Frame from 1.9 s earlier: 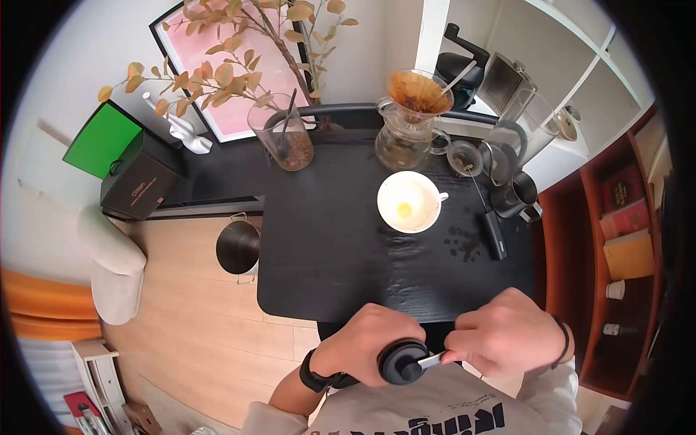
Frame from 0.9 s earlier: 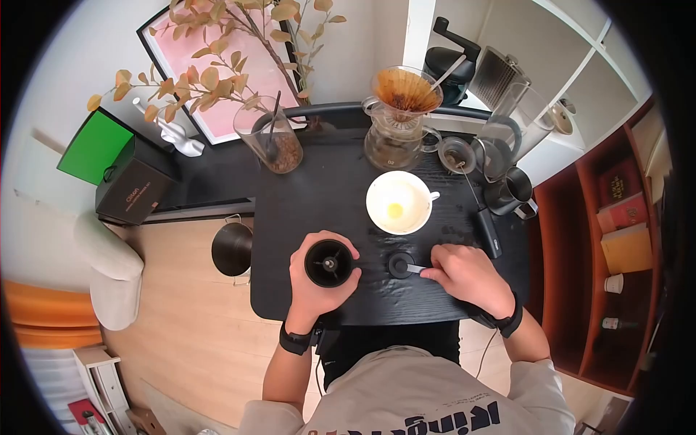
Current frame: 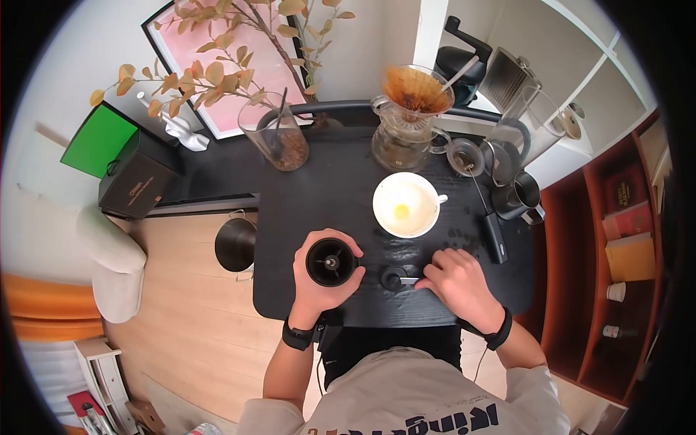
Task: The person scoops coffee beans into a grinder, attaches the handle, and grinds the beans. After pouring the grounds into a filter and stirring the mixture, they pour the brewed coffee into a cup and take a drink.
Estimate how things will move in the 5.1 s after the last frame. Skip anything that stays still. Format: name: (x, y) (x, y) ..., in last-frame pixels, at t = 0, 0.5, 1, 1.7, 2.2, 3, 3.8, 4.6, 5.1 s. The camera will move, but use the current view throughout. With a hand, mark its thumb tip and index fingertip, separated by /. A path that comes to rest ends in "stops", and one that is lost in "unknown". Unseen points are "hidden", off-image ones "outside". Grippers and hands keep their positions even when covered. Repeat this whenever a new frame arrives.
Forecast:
black hand coffee grinder body: (331, 263) (340, 261) (349, 262) (348, 265) (347, 263) (345, 261) (352, 239) (345, 244) (339, 240)
black long-handled coffee scoop: (280, 117) (280, 117) (280, 118) (273, 118) (278, 113) (273, 94) (422, 192) (385, 265) (374, 252)
right hand: (420, 285)/(437, 279) (400, 297)/(417, 282) (277, 92)/(302, 92) (266, 98)/(283, 101) (274, 92)/(289, 96) (285, 55)/(305, 68) (510, 144)/(512, 184) (427, 298)/(449, 294) (419, 277)/(438, 272)

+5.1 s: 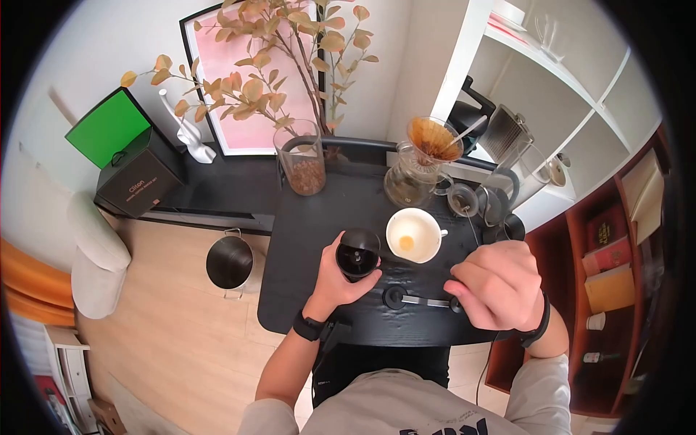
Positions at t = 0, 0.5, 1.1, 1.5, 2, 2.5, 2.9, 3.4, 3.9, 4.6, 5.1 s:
black hand coffee grinder body: (357, 260) (360, 262) (360, 262) (359, 262) (355, 265) (362, 277) (379, 291) (399, 311) (397, 314) (385, 313) (382, 313)
grinder crank handle with black lid: (421, 301) (421, 301) (421, 301) (421, 301) (412, 300) (415, 299) (451, 309) (437, 304) (430, 305) (426, 307) (427, 320)
black long-handled coffee scoop: (400, 265) (322, 103) (303, 143) (309, 154) stops
left hand: (378, 273)/(369, 248) (377, 274)/(368, 248) (377, 274)/(367, 249) (375, 273)/(365, 248) (379, 278)/(370, 251) (384, 289)/(378, 264) (398, 302)/(393, 273) (416, 326)/(415, 295) (413, 330)/(415, 298) (403, 326)/(406, 298) (406, 324)/(401, 298)
right hand: (441, 281)/(460, 273) (357, 74)/(363, 102) (309, 121)/(312, 137) (376, 181)/(381, 198) (427, 309)/(430, 305) (432, 303)/(430, 301) (460, 309)/(465, 300) (449, 297)/(454, 299) (445, 294)/(450, 300) (446, 323)/(456, 296) (448, 342)/(476, 319)

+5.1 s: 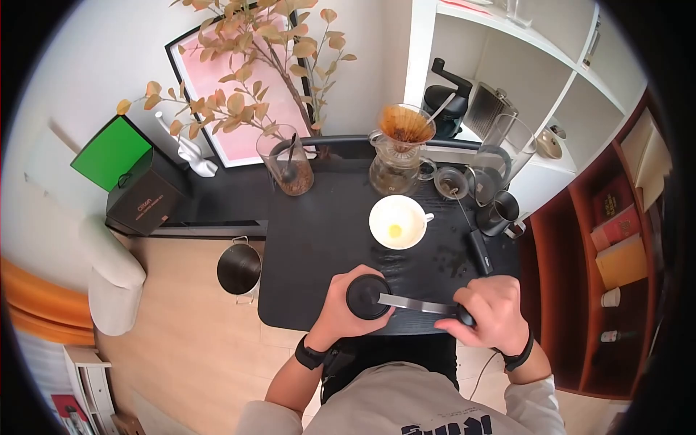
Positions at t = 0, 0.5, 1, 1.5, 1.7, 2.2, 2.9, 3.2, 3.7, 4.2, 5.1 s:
black hand coffee grinder body: (367, 299) (388, 300) (406, 302) (409, 316) (410, 322) (412, 336) (376, 320) (362, 299) (397, 294) (392, 304) (382, 323)
grinder crank handle with black lid: (409, 303) (397, 330) (411, 325) (384, 318) (371, 314) (417, 312) (416, 305) (399, 312) (403, 321) (409, 312) (419, 298)
left hand: (392, 310)/(384, 283) (407, 312)/(401, 281) (417, 306)/(410, 278) (419, 313)/(419, 293) (416, 318)/(417, 296) (423, 329)/(425, 309) (397, 315)/(388, 298) (387, 298)/(368, 274) (410, 296)/(404, 278) (422, 315)/(421, 301) (396, 317)/(385, 296)
right hand: (433, 326)/(460, 300) (373, 398)/(407, 391) (357, 399)/(389, 387) (355, 316)/(393, 295) (359, 301)/(398, 284) (379, 247)/(409, 241) (455, 260)/(481, 275) (434, 325)/(460, 337) (363, 382)/(407, 383) (357, 331)/(397, 331) (442, 244)/(463, 258)

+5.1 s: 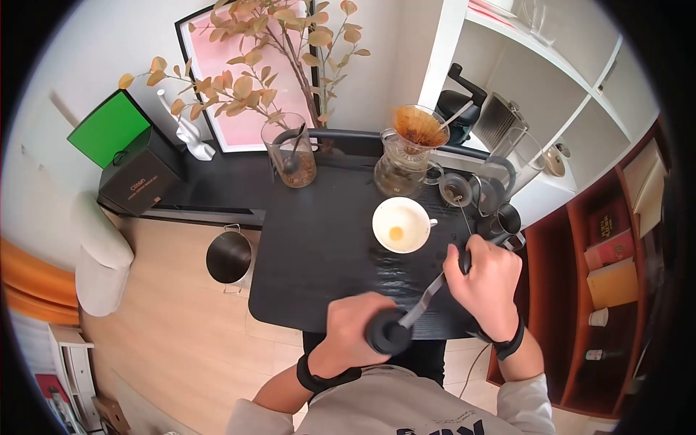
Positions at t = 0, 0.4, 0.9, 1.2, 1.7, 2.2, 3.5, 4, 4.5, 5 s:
black hand coffee grinder body: (382, 328) (375, 301) (411, 317) (409, 338) (370, 331) (361, 290) (382, 328) (359, 275) (398, 288) (414, 327)
grinder crank handle with black lid: (420, 306) (387, 331) (422, 325) (424, 337) (407, 306) (404, 312) (411, 296) (387, 308) (408, 311) (428, 328)
left hand: (395, 322)/(386, 301) (386, 300)/(379, 279) (417, 317)/(409, 302) (418, 329)/(421, 304) (394, 321)/(386, 306) (390, 293)/(374, 274) (404, 324)/(393, 305) (380, 276)/(360, 256) (413, 293)/(404, 270) (424, 311)/(420, 301)
right hand: (448, 253)/(468, 268) (374, 377)/(407, 383) (330, 370)/(370, 365) (352, 272)/(393, 269) (436, 228)/(461, 242) (451, 322)/(469, 338) (438, 225)/(452, 236) (411, 347)/(430, 352) (344, 377)/(374, 374) (368, 227)/(402, 240)

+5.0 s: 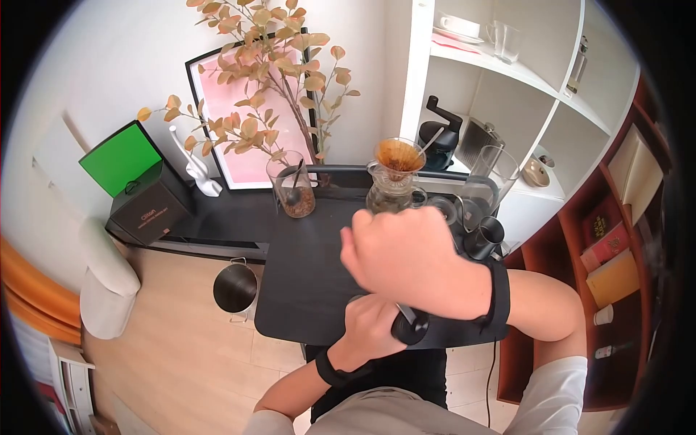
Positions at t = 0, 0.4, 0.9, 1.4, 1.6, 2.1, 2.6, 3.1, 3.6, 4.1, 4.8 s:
black hand coffee grinder body: (402, 325) (366, 327) (374, 292) (398, 328) (397, 330) (360, 320) (340, 293) (383, 299) (391, 330) (348, 304) (386, 307)
grinder crank handle with black lid: (408, 314) (396, 298) (387, 320) (410, 329) (409, 325) (392, 297) (371, 309) (390, 324) (396, 308) (384, 298) (392, 317)
left hand: (411, 311)/(405, 301) (380, 315)/(370, 297) (383, 292)/(370, 272) (400, 313)/(402, 297) (404, 316)/(401, 304) (376, 315)/(367, 301) (363, 294)/(346, 274) (392, 307)/(386, 286) (399, 327)/(398, 310) (369, 306)/(355, 284) (398, 307)/(390, 295)
right hand: (351, 232)/(379, 242) (421, 234)/(437, 249) (383, 365)/(409, 373) (336, 272)/(370, 274) (350, 249)/(383, 257) (417, 246)/(432, 256) (399, 333)/(420, 344) (352, 381)/(385, 381) (362, 244)/(393, 254) (419, 279)/(433, 287) (322, 373)/(353, 364)

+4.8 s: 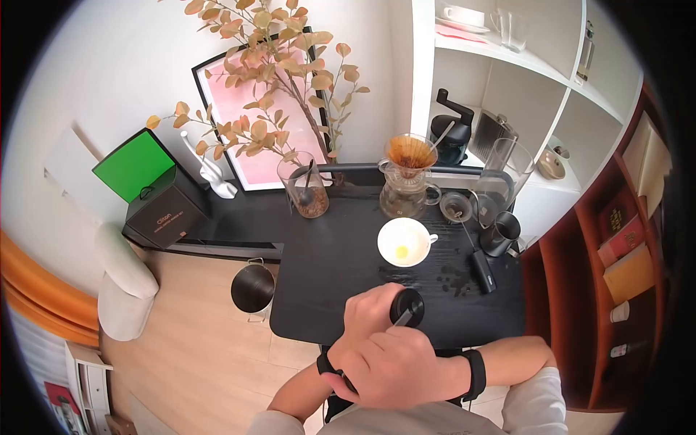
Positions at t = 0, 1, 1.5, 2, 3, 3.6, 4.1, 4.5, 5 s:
black hand coffee grinder body: (399, 308) (341, 301) (401, 314) (385, 328) (408, 316) (374, 323) (404, 316) (402, 337) (349, 294)
grinder crank handle with black lid: (402, 320) (377, 302) (402, 330) (406, 302) (410, 332) (410, 303) (404, 340) (413, 312) (383, 300)
left hand: (411, 308)/(403, 296) (365, 299)/(349, 283) (409, 313)/(406, 296) (396, 318)/(390, 307) (413, 313)/(411, 297) (391, 316)/(381, 302) (409, 310)/(409, 301) (409, 332)/(413, 318) (369, 293)/(355, 275)
right hand: (331, 375)/(362, 367) (417, 290)/(433, 299) (340, 381)/(372, 378) (409, 239)/(429, 243) (348, 374)/(374, 374) (424, 257)/(448, 268) (355, 401)/(378, 391) (397, 275)/(418, 265) (418, 300)/(432, 308)

